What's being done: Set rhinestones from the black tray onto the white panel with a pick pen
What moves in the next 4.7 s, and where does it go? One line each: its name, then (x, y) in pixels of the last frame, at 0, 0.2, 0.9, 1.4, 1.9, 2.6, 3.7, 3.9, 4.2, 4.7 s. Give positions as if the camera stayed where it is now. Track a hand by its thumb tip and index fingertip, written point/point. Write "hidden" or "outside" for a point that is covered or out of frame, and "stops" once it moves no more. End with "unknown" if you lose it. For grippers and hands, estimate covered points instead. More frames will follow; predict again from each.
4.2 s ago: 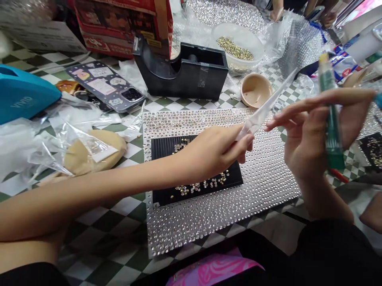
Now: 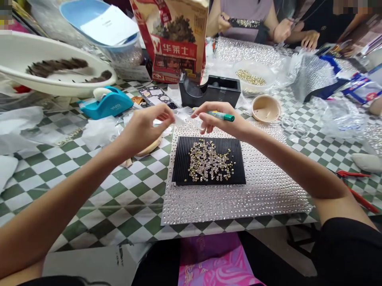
green pick pen with yellow tip: (220, 115) (245, 113) (295, 138) (295, 140) (295, 139) (304, 135) (293, 190) (295, 188) (299, 189) (305, 192)
clear plastic glue cone: (183, 122) (148, 98) (137, 117) (141, 125) (159, 139) (190, 160) (263, 204) (264, 205) (264, 207) (264, 211)
left hand: (176, 121)/(171, 121) (148, 104)/(146, 95) (133, 120)/(137, 112) (133, 121)/(139, 123) (162, 139)/(154, 144) (184, 167)/(178, 182) (266, 236)/(258, 234) (265, 240)/(257, 235) (264, 250)/(259, 238) (264, 259)/(261, 247)
right hand: (191, 117)/(193, 121) (229, 111)/(222, 115) (281, 133)/(275, 133) (280, 135)/(275, 136) (280, 135)/(279, 136) (292, 135)/(282, 136) (260, 185)/(269, 199) (263, 180)/(269, 194) (268, 182)/(270, 195) (271, 187)/(278, 197)

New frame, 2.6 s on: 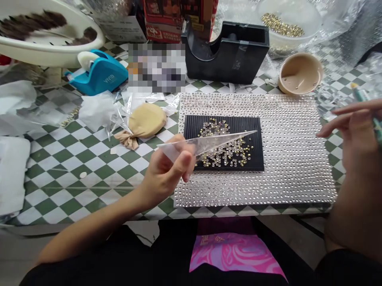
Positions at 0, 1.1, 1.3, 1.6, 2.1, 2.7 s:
green pick pen with yellow tip: (369, 111) (345, 191) (350, 189) (364, 193) (373, 198) outside
clear plastic glue cone: (202, 145) (289, 198) (291, 199) (290, 201) (290, 206) (290, 208)
left hand: (194, 155)/(188, 171) (289, 231)/(276, 224) (287, 234)/(275, 225) (283, 242)/(276, 227) (283, 250)/(277, 234) (281, 254)/(277, 236)
right hand: (347, 110)/(325, 113) (296, 181)/(303, 195) (303, 175)/(303, 189) (316, 182)/(306, 192) (319, 188)/(318, 197) (318, 187)/(323, 196)

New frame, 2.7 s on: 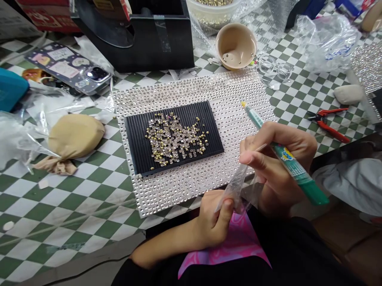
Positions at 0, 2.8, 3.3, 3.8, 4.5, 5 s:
green pick pen with yellow tip: (284, 154) hidden hidden (251, 81) (258, 76) (256, 81)
clear plastic glue cone: (240, 183) (242, 117) (244, 118) (243, 111) (240, 110) (244, 114)
left hand: (245, 224)/(244, 208) (242, 111)/(250, 137) (243, 113)/(254, 138) (244, 113)/(258, 137) (242, 111)/(255, 133) (244, 111)/(254, 132)

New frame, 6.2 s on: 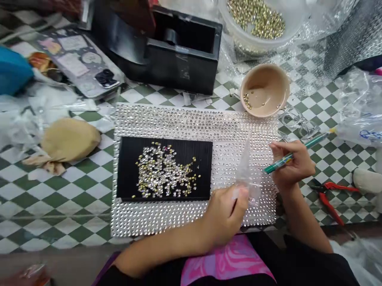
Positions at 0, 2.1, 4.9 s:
green pick pen with yellow tip: (298, 151) outside (221, 201)
right hand: (270, 143)/(269, 146) (212, 264)/(212, 243) (205, 184)/(198, 180)

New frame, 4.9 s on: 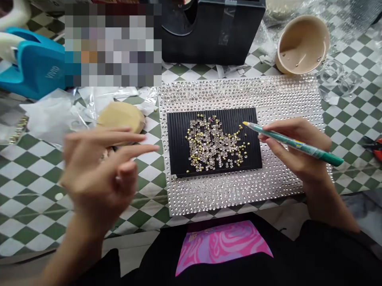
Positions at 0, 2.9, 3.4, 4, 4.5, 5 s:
green pick pen with yellow tip: (294, 144) (282, 140) (301, 108) (322, 72) (311, 80) (291, 126)
left hand: (141, 166)/(157, 151) (219, 205)/(232, 209) unknown
right hand: (262, 140)/(262, 129) (262, 145)/(250, 146) unknown

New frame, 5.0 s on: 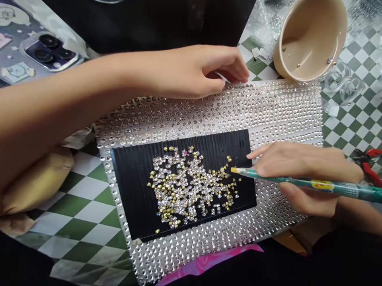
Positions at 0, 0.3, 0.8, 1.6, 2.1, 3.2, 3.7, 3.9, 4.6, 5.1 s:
green pick pen with yellow tip: (307, 183) (298, 191) (320, 133) (325, 101) (307, 164) (305, 159) (322, 100) (324, 100) (300, 173) (301, 171)
left hand: (211, 62)/(233, 73) (216, 61)/(232, 71) (229, 92)/(243, 82) (222, 88)/(242, 83) (224, 92)/(241, 85) (221, 90)/(242, 85) (220, 91)/(242, 85) stops
right hand: (272, 182)/(256, 190) (260, 186)/(245, 187) (291, 155)/(277, 144) (303, 97)/(297, 86) (280, 167)/(263, 154) (276, 167)/(262, 160) (297, 93)/(291, 86) (304, 95)/(297, 86) (265, 169)/(252, 167) (262, 166)/(251, 165)

